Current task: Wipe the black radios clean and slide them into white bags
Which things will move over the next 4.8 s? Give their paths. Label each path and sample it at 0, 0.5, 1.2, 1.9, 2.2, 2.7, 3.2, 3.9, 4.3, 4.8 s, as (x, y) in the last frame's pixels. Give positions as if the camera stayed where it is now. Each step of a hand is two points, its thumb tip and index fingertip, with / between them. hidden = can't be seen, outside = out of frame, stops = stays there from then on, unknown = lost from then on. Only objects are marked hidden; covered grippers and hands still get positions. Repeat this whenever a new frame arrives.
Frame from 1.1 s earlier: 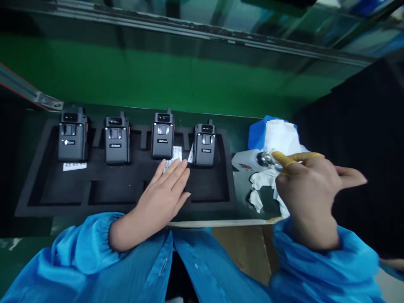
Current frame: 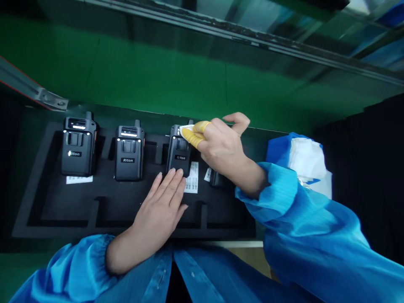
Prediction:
small white wipe: (185, 130) (199, 126) (194, 132) (174, 155) (201, 145) (202, 132) (196, 121) (165, 120) (126, 129) (122, 130)
left hand: (183, 199)/(186, 180) (183, 200)/(187, 180) (184, 199)/(186, 179) (181, 202)/(182, 180) (181, 201)/(183, 180) (181, 201)/(183, 181) (181, 202)/(183, 181) (152, 202)/(155, 178) (138, 198)/(137, 177) (137, 198)/(136, 178)
right hand: (191, 134)/(187, 140) (205, 128)/(199, 135) (206, 140)/(197, 148) (187, 164)/(184, 170) (217, 150)/(209, 157) (208, 132)/(204, 142) (205, 126)/(196, 129) (176, 124)/(171, 130) (131, 131)/(139, 141) (131, 131)/(137, 139)

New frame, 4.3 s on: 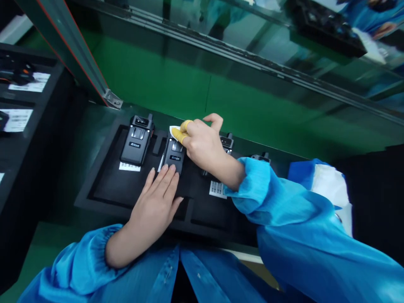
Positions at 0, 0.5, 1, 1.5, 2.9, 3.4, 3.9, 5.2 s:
small white wipe: (174, 131) (170, 131) (195, 137) (171, 157) (139, 118) (155, 115) (159, 123) (136, 124)
left hand: (178, 193)/(179, 174) (178, 193)/(179, 175) (179, 194)/(179, 175) (179, 194)/(179, 175) (142, 178)/(138, 162) stops
right hand: (181, 134)/(180, 143) (181, 133)/(180, 141) (204, 140)/(197, 146) (182, 163)/(180, 167) (146, 116)/(146, 123) (158, 115)/(161, 125) (164, 117)/(166, 128) (139, 124)/(145, 136)

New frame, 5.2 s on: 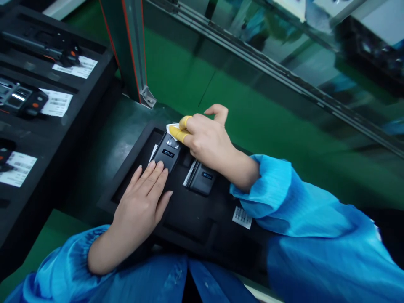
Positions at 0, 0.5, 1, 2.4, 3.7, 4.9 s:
black radio: (169, 149) (169, 149) (169, 149) (169, 149) (159, 120) (157, 122)
black radio: (203, 177) (203, 177) (203, 177) (203, 177) (203, 177) (218, 149)
black radio: (255, 178) (255, 178) (255, 178) (255, 178) (255, 178) (256, 166)
black radio: (295, 206) (295, 206) (295, 206) (295, 206) (305, 200) (297, 199)
small white wipe: (171, 129) (169, 147) (221, 158) (305, 236) hidden hidden
left hand: (167, 189)/(169, 171) (168, 190)/(167, 170) (166, 189)/(165, 169) (170, 169)/(153, 137) (141, 135)/(169, 143) (214, 151)/(213, 158)
right hand: (178, 130)/(176, 141) (178, 151)/(175, 155) (243, 177)/(223, 171) (330, 263)/(315, 239) (322, 212)/(295, 205) (275, 180)/(257, 172)

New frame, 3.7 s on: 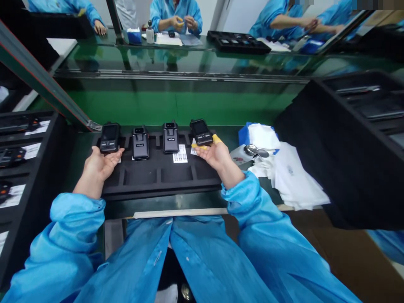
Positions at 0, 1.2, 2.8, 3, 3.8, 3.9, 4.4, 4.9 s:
black radio: (110, 137) (117, 142) stops
black radio: (140, 143) (135, 131) (140, 134) stops
black radio: (170, 137) (166, 130) (172, 135) stops
small white wipe: hidden hidden (232, 182) (232, 182) (256, 178) (259, 175) (241, 174) (241, 174)
small white wipe: (240, 192) (240, 192) (240, 192) (296, 178) (311, 169) (312, 168) (306, 170) (321, 122)
left hand: (91, 143)/(112, 142) (132, 132)/(137, 136) unknown
right hand: (212, 134)/(198, 138) (174, 130)/(172, 133) (268, 194)/(265, 188) (248, 188)/(246, 181) (258, 182)/(260, 179) (259, 181)/(257, 176) (263, 187)/(257, 183) (270, 154)/(260, 150)

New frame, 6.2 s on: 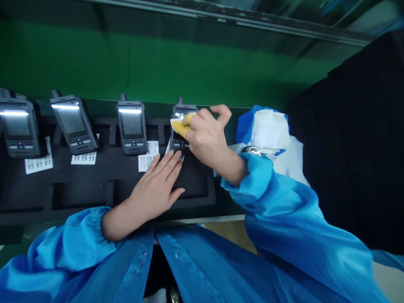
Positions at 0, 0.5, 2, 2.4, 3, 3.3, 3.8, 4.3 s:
small white wipe: (175, 125) (182, 110) (182, 136) (171, 143) (130, 145) (134, 123) (134, 110) (141, 146)
left hand: (181, 185)/(182, 162) (180, 185)/(181, 163) (181, 184)/(180, 162) (152, 183)/(148, 162) (153, 184)/(147, 161) (152, 183)/(147, 161) stops
right hand: (184, 126)/(179, 136) (191, 110)/(182, 119) (193, 138)/(182, 143) (186, 148)/(170, 150) (133, 140)/(138, 147) (140, 128)/(140, 134) (140, 105)/(141, 118) (149, 143)/(146, 149)

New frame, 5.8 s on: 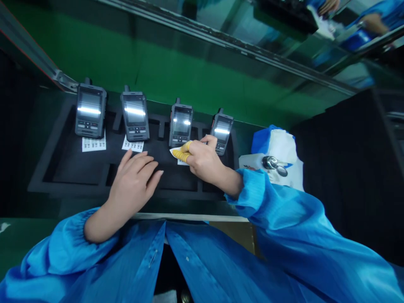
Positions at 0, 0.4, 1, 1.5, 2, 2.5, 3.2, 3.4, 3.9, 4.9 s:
small white wipe: (174, 151) (178, 123) (139, 105) (127, 106) (145, 132) (135, 123) (96, 100) (95, 110) (88, 94) (90, 122)
left hand: (158, 170)/(161, 165) (143, 166)/(145, 161) (150, 167)/(152, 154) (153, 167)/(153, 153) (152, 167)/(154, 153) (152, 168)/(153, 153) (100, 155)/(107, 139) (97, 157)/(109, 140) (96, 158)/(109, 141) (93, 155)/(104, 151)
right hand: (186, 152)/(182, 159) (187, 127)/(177, 130) (151, 105)/(141, 109) (133, 113)/(134, 119) (153, 132)/(149, 138) (142, 124)/(141, 133) (101, 106)/(105, 117) (99, 111)/(108, 121) (93, 94)/(104, 110) (95, 126)/(105, 137)

